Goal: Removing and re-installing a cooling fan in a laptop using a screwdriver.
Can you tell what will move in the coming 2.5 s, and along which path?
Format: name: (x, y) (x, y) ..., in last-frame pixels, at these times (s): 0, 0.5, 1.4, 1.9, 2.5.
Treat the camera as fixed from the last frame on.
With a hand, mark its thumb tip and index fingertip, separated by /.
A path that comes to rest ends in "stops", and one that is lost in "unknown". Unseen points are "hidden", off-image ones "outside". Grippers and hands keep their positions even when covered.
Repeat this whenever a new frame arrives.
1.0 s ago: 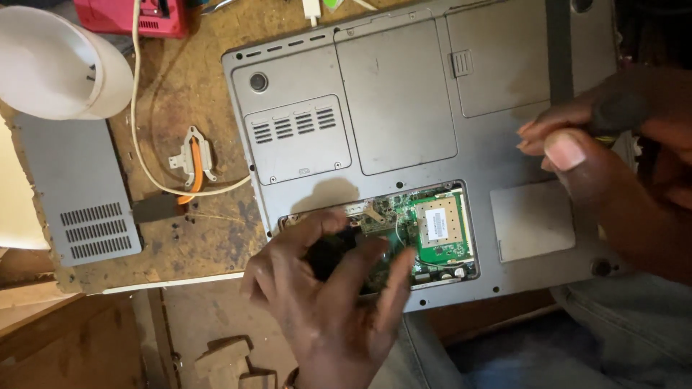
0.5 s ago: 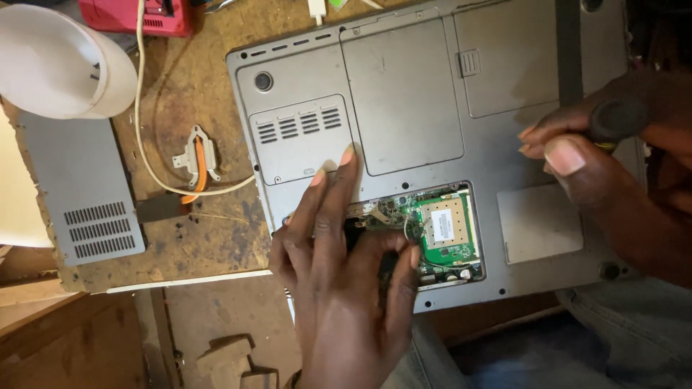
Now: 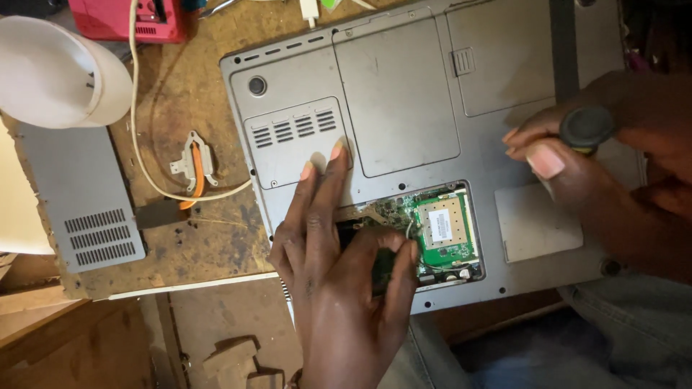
yellow and black screwdriver: (584, 136) (567, 154) (512, 161) (510, 166) (502, 169)
right hand: (535, 155)/(513, 151) (529, 169)/(504, 154) (448, 225)/(454, 203) (452, 223)/(455, 199) (435, 225)/(445, 207)

